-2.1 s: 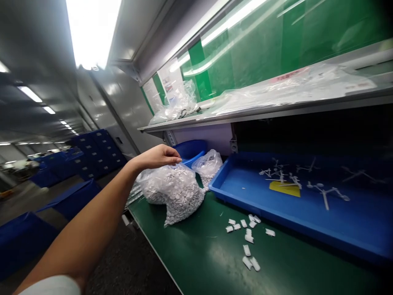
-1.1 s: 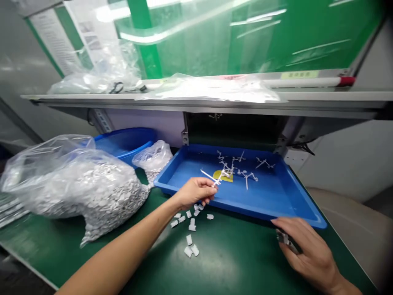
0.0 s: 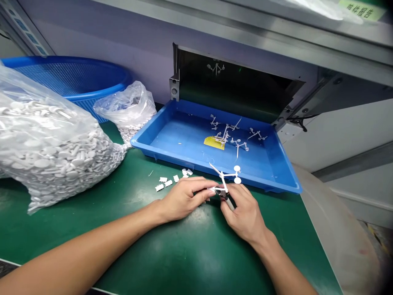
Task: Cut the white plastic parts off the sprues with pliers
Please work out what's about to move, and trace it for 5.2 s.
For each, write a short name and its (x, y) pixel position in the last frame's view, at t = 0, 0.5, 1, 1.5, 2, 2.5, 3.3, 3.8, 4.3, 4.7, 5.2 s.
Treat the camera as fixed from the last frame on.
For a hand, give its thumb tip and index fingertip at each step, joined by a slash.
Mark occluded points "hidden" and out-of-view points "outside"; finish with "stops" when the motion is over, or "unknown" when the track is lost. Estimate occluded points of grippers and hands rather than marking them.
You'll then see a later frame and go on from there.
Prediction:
cutting pliers: (225, 197) (224, 198) (243, 193) (228, 197) (249, 191) (227, 196) (234, 187) (226, 195) (224, 194) (239, 192) (217, 205)
white plastic sprue: (222, 177) (221, 179) (220, 186) (224, 207) (213, 190) (222, 202) (212, 234) (221, 239) (233, 230) (197, 179) (203, 183)
left hand: (213, 192)/(221, 187) (212, 193)/(221, 189) (201, 202)/(204, 197) (230, 222)/(217, 232) (216, 188)/(219, 183) (215, 194)/(220, 189) (197, 189)/(202, 189) (210, 260)/(219, 250) (235, 245)/(230, 249) (209, 202)/(207, 194) (208, 202)/(205, 200)
right hand: (226, 200)/(218, 188) (224, 201)/(217, 190) (234, 198)/(230, 196) (227, 203)/(227, 207) (239, 193)/(234, 185) (227, 203)/(221, 195) (236, 196)/(231, 194) (229, 202)/(226, 200) (228, 201)/(224, 197) (236, 197)/(230, 191) (222, 211)/(215, 204)

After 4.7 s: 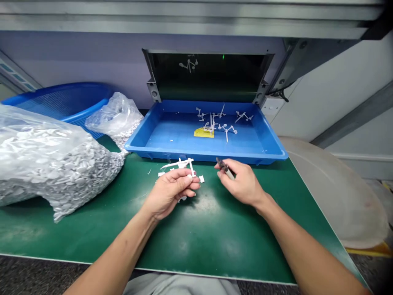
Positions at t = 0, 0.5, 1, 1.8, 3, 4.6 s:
cutting pliers: (224, 168) (209, 184) (207, 186) (208, 182) (207, 192) hidden
white plastic sprue: (184, 165) (191, 167) (191, 168) hidden hidden hidden
white plastic sprue: (189, 65) (189, 65) (189, 65) (189, 65) (189, 65) (198, 85)
left hand: (195, 179)/(195, 175) (195, 181)/(195, 180) (195, 181)/(195, 181) (302, 115)/(302, 120) (177, 189)/(177, 190) (187, 82)/(188, 88)
right hand: (222, 173)/(217, 169) (214, 189)/(207, 184) (213, 189)/(207, 186) (209, 189)/(206, 190) (211, 195)/(201, 192) unknown

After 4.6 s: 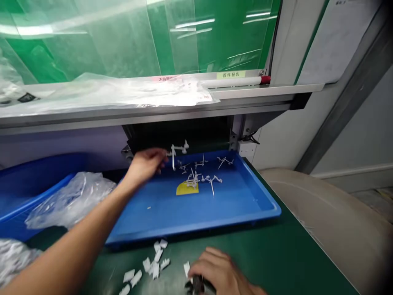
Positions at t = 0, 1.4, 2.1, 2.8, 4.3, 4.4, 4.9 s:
cutting pliers: hidden (209, 272) (228, 246) (221, 238) (225, 243) (220, 258) (214, 269)
white plastic sprue: (176, 152) (195, 253) (197, 246) (201, 252) (203, 261) (200, 257) (209, 277)
left hand: (164, 153)/(167, 155) (189, 284)/(196, 265) outside/(193, 289) (195, 255)/(195, 247) (188, 270)/(193, 257) (188, 271)/(194, 258) (195, 281)/(202, 269)

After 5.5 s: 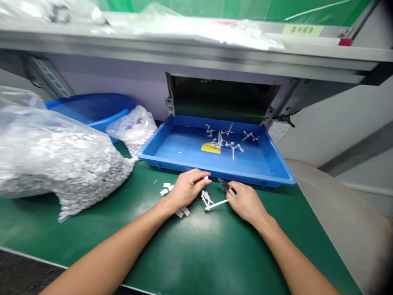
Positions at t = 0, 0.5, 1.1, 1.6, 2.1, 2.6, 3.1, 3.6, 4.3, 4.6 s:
cutting pliers: (227, 187) (227, 196) (226, 189) (232, 181) (224, 192) (223, 193) (223, 193) (237, 184) (227, 189) (226, 187)
white plastic sprue: (211, 202) (211, 202) (211, 202) (224, 201) (208, 173) (210, 173) (209, 177) (200, 192) (200, 192) (211, 190)
left hand: (210, 180)/(213, 175) outside/(4, 114) (215, 197)/(225, 200) (223, 196)/(219, 196) (211, 186)/(210, 184) (211, 188)/(211, 185) (212, 189)/(212, 187) (230, 170)/(227, 169) (186, 162)/(183, 159) (204, 171)/(200, 175)
right hand: (231, 194)/(230, 197) (226, 199)/(223, 194) (230, 195)/(228, 191) (234, 188)/(230, 186) (225, 198)/(220, 193) (225, 198)/(219, 193) (225, 199)/(221, 196) (236, 188)/(230, 184) (231, 195)/(225, 191) (230, 193)/(224, 189)

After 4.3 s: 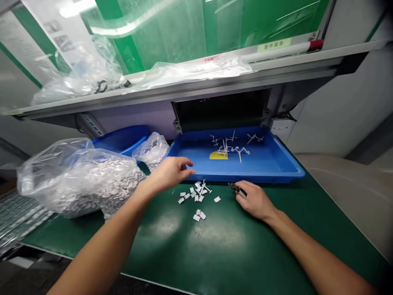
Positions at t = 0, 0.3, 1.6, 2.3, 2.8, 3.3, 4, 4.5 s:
cutting pliers: (237, 189) (236, 188) (239, 198) (235, 199) (232, 199) (232, 198) (234, 199) (233, 187)
white plastic sprue: (204, 188) (214, 186) hidden hidden hidden hidden hidden hidden
white plastic sprue: (239, 152) (239, 152) (219, 167) (215, 173) (211, 177) (216, 180) (215, 181) (214, 195)
left hand: (195, 168)/(193, 167) (211, 174)/(209, 178) (217, 171)/(218, 172) unknown
right hand: (241, 194)/(235, 191) (241, 193)/(235, 190) (237, 203)/(230, 198) unknown

